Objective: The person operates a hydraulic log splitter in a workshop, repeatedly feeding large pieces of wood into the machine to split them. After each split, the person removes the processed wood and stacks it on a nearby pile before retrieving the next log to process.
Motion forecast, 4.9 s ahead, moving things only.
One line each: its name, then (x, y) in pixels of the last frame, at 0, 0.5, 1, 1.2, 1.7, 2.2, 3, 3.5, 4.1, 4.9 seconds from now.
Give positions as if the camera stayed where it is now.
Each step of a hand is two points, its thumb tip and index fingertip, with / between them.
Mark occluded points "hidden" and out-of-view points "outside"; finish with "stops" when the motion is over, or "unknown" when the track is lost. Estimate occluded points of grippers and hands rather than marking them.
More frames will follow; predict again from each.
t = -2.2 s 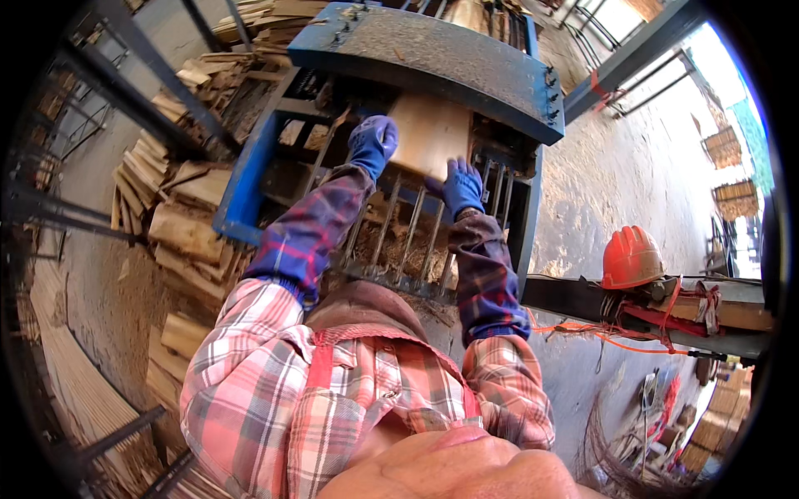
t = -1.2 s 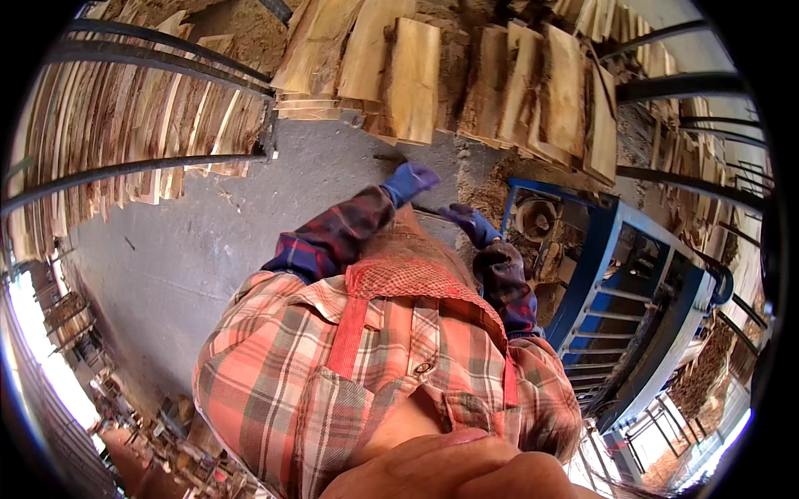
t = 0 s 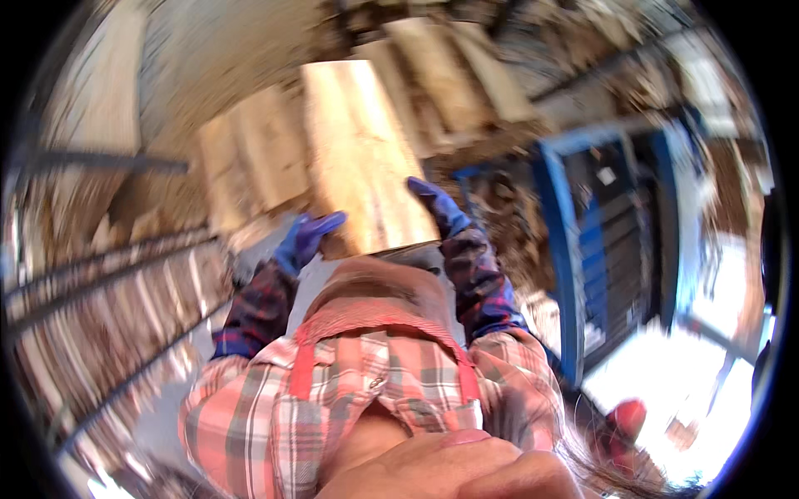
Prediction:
broad tapered wood slab: (365, 156) (614, 241) (647, 234) (645, 214) (660, 219) (664, 204) (690, 199) hidden hidden hidden
knotted bark-edged wood slab: (439, 72) (439, 72) (439, 72) (439, 72) (439, 72) (439, 72) (439, 72) (439, 72) (439, 72) (414, 79)
left hand: (336, 225)/(341, 216) (579, 221)/(576, 200) (609, 204)/(602, 186) (601, 182)/(595, 167) (607, 175)/(599, 161) (608, 170)/(602, 159) (442, 184)/(437, 175) (400, 237)/(403, 231) (386, 151)/(390, 157) (353, 109)/(357, 115)
right hand: (412, 186)/(403, 183) (597, 271)/(590, 261) (619, 259)/(628, 258) (615, 243)/(622, 237) (606, 245)/(626, 243) (597, 234)/(623, 227) (539, 272)/(527, 228) (417, 274)/(413, 271) (470, 128)/(467, 131) (462, 131)/(461, 134)

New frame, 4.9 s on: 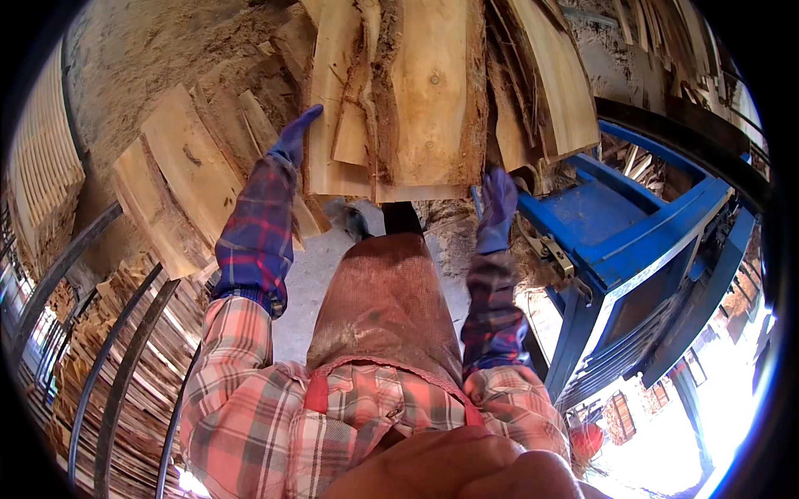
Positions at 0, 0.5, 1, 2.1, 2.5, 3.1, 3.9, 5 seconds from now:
knotted bark-edged wood slab: (434, 87) (435, 93) (388, 246) (699, 350) (710, 332) (610, 405) (617, 376) (647, 337)
long bark-edged wood slab: (378, 87) (391, 94) (368, 136) (676, 276) (712, 308) stops
wide pale wood slab: (328, 100) (363, 102) (321, 193) (692, 337) (729, 342) stops
left hand: (319, 106)/(327, 107) (357, 122)/(373, 129) (300, 247)/(311, 238) (747, 337)/(749, 308) (716, 319)/(720, 304) (596, 380)/(605, 353) (582, 357)/(596, 350) (663, 371)/(679, 378)
right hand: (486, 174)/(482, 164) (467, 132)/(478, 123) (430, 221)/(424, 206) (689, 375)/(697, 349) (693, 322)/(692, 306) (559, 401)/(570, 392) (542, 376)/(575, 373) (611, 342)/(633, 340)

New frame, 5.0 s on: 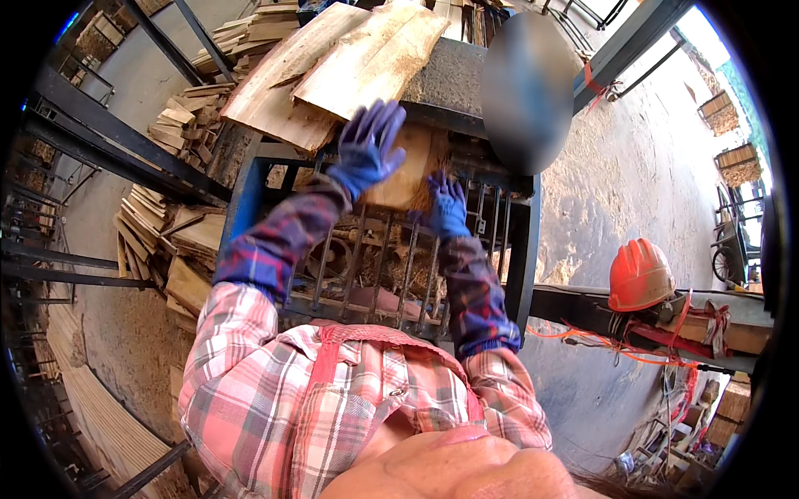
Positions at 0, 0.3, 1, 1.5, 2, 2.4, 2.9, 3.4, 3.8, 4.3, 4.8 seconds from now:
knotted bark-edged wood slab: (409, 162) (413, 146) hidden hidden hidden hidden hidden hidden hidden hidden hidden
long bark-edged wood slab: (372, 60) (376, 50) (403, 102) (470, 128) (462, 244) (439, 242) (443, 207) (450, 167) hidden hidden hidden
short yellowish wood slab: hidden (337, 113) (337, 113) (393, 79) (410, 85) (410, 85) (410, 85) (423, 57) (436, 117) (430, 227) (448, 188)
left hand: (401, 147)/(404, 113) (400, 92)/(400, 83) (330, 150)/(349, 150) (386, 94)/(397, 98) (413, 290)/(403, 270) (403, 270)/(384, 254) (414, 247)/(407, 238) (411, 109)/(415, 75) (393, 135)/(405, 133) (401, 224)/(388, 213) (423, 208)/(417, 196)
right hand: (412, 213)/(431, 177) (407, 189)/(422, 169) (439, 171)/(433, 158) (501, 227)/(498, 207) (459, 345)/(458, 326) (437, 341)/(464, 314) (444, 292)/(460, 265) (455, 212)/(468, 197) (486, 165)/(468, 166) (447, 263)/(460, 242) (450, 242)/(469, 216)

